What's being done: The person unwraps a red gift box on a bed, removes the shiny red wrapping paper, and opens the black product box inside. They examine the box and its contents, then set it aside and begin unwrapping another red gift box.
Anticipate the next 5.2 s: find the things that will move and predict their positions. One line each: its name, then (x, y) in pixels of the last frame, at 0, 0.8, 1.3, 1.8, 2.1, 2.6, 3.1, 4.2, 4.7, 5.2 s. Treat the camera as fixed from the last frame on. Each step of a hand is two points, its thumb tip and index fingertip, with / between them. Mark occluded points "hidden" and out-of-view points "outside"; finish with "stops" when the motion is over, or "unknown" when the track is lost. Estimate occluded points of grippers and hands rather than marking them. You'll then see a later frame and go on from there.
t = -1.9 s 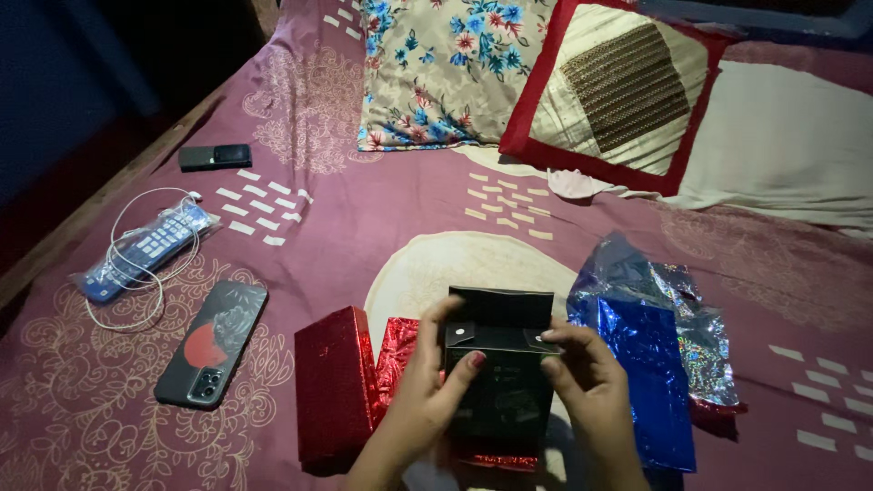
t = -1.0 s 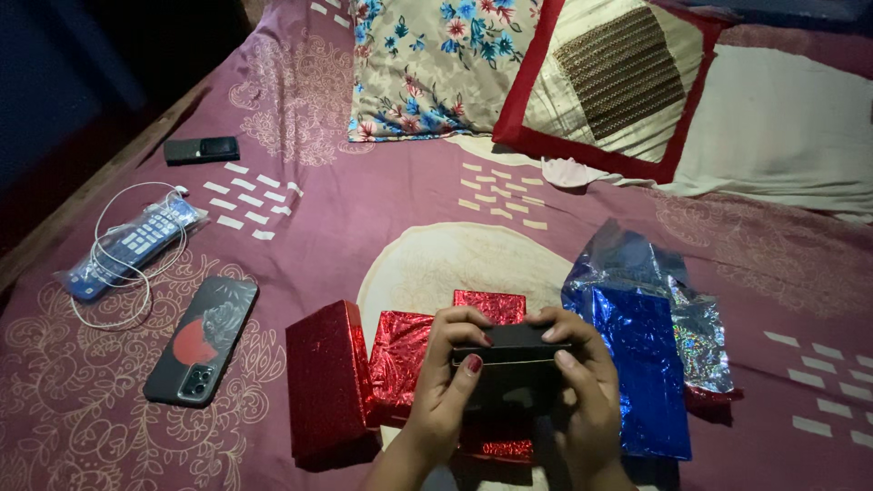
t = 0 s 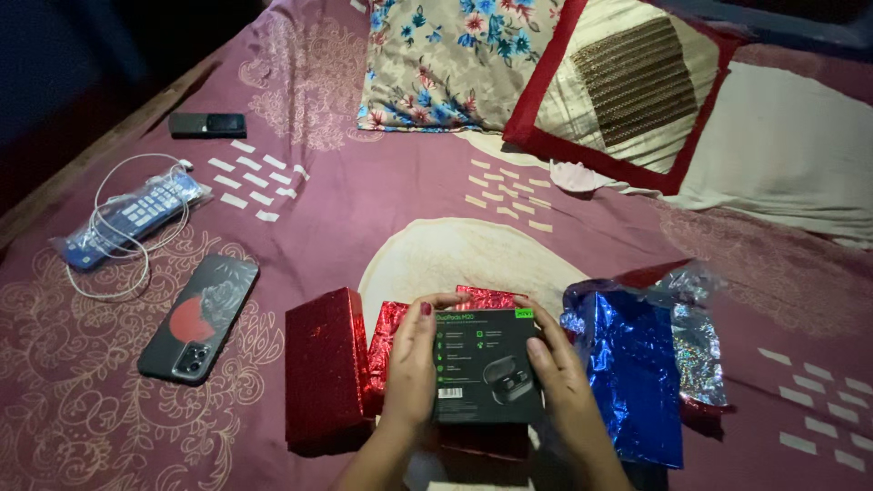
black earbuds product box: (487, 366) (570, 189) (374, 250) stops
long red foil-wrapped gift box: (486, 375) (486, 375) (486, 375) (486, 375) (486, 375) (517, 326) (487, 327) (480, 349) (516, 358) (518, 364)
left hand: (427, 311)/(460, 307) (205, 295)/(199, 267) (228, 280)/(225, 251) (436, 337)/(434, 279) (434, 354)/(448, 295) (462, 333)/(423, 269) (473, 349)/(404, 253) (451, 347)/(453, 282) (472, 344)/(477, 301) (485, 367)/(484, 307)
right hand: (530, 342)/(522, 302) (627, 247)/(600, 256) (499, 234)/(509, 224) (544, 353)/(547, 346) (535, 356)/(520, 344) (514, 394)/(573, 331) (516, 397)/(547, 345) (469, 395)/(510, 332) (489, 384)/(504, 367) (508, 392)/(513, 390)

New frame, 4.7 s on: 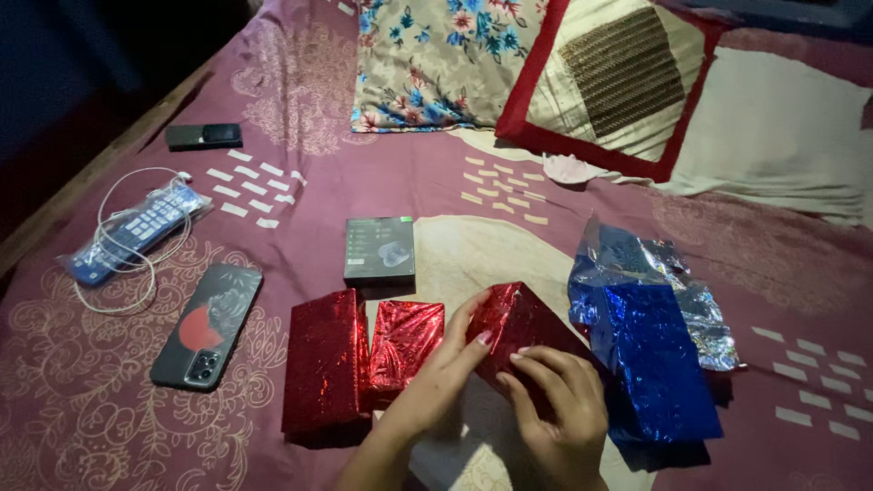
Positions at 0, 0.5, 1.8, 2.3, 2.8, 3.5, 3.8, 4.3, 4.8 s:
long red foil-wrapped gift box: (529, 348) (533, 353) (527, 369) (533, 380) (528, 379) (534, 396) (533, 396) (537, 397) (540, 397)
left hand: (486, 336)/(487, 294) (499, 357)/(495, 299) (502, 350)/(485, 318) (501, 356)/(487, 322) (509, 370)/(480, 329) (511, 388)/(527, 327) (511, 384)/(522, 332) (522, 384)/(517, 328) (504, 366)/(501, 321)
right hand: (505, 374)/(519, 357) (523, 381)/(528, 378) (522, 374)/(531, 373) (561, 357)/(558, 359) (545, 375)/(547, 373) (569, 361)/(569, 361) (569, 360)/(568, 358) (564, 362)/(564, 360) (616, 346)/(609, 333)

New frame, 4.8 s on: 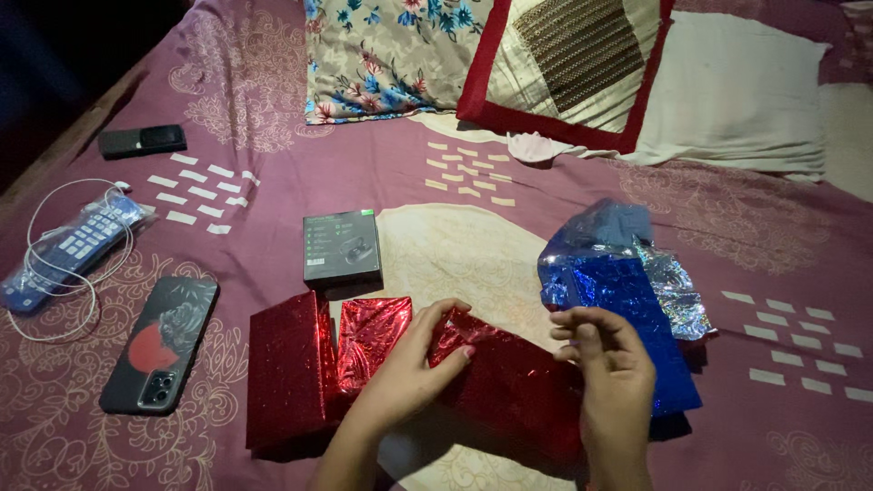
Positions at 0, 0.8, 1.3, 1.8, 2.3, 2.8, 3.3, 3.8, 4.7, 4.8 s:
long red foil-wrapped gift box: (507, 382) (506, 370) (489, 339) (488, 340) (490, 340) (487, 340) (488, 339) (490, 341) (493, 351) (495, 355)
left hand: (471, 354)/(466, 307) (508, 455)/(512, 329) (470, 353)/(464, 295) (511, 429)/(474, 313) (506, 434)/(473, 313) (502, 431)/(473, 315) (505, 433)/(472, 314) (509, 433)/(472, 316) (510, 437)/(475, 315) (502, 446)/(479, 321)
right hand: (581, 322)/(574, 309) (565, 363)/(560, 331) (516, 388)/(517, 373) (505, 415)/(506, 381) (501, 416)/(506, 386) (498, 409)/(505, 385) (501, 412)/(502, 395) (514, 360)/(519, 348) (500, 377)/(512, 362) (500, 387)/(513, 374)

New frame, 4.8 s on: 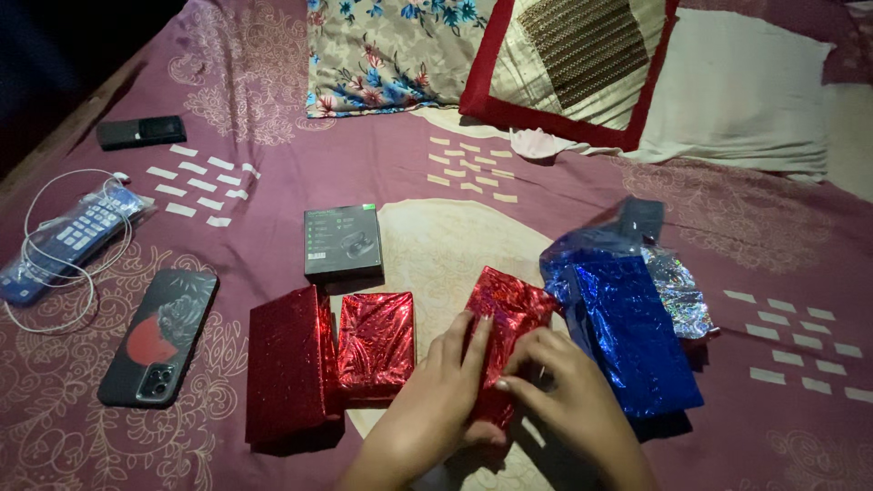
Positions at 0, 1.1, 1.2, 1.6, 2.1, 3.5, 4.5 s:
long red foil-wrapped gift box: (496, 353) (470, 384) (470, 385) (470, 385) (469, 385) (473, 403) (472, 396)
left hand: (504, 444)/(481, 320) (513, 445)/(475, 321) (511, 445)/(478, 325) (501, 437)/(485, 335) (501, 435)/(485, 335) (489, 479)/(510, 365) (526, 401)/(527, 369)
right hand: (502, 386)/(514, 373) (532, 356)/(538, 358) (543, 347)/(543, 349) (581, 331)/(580, 328) (603, 321)/(603, 321) (605, 323)/(608, 319) (611, 328)/(606, 315)

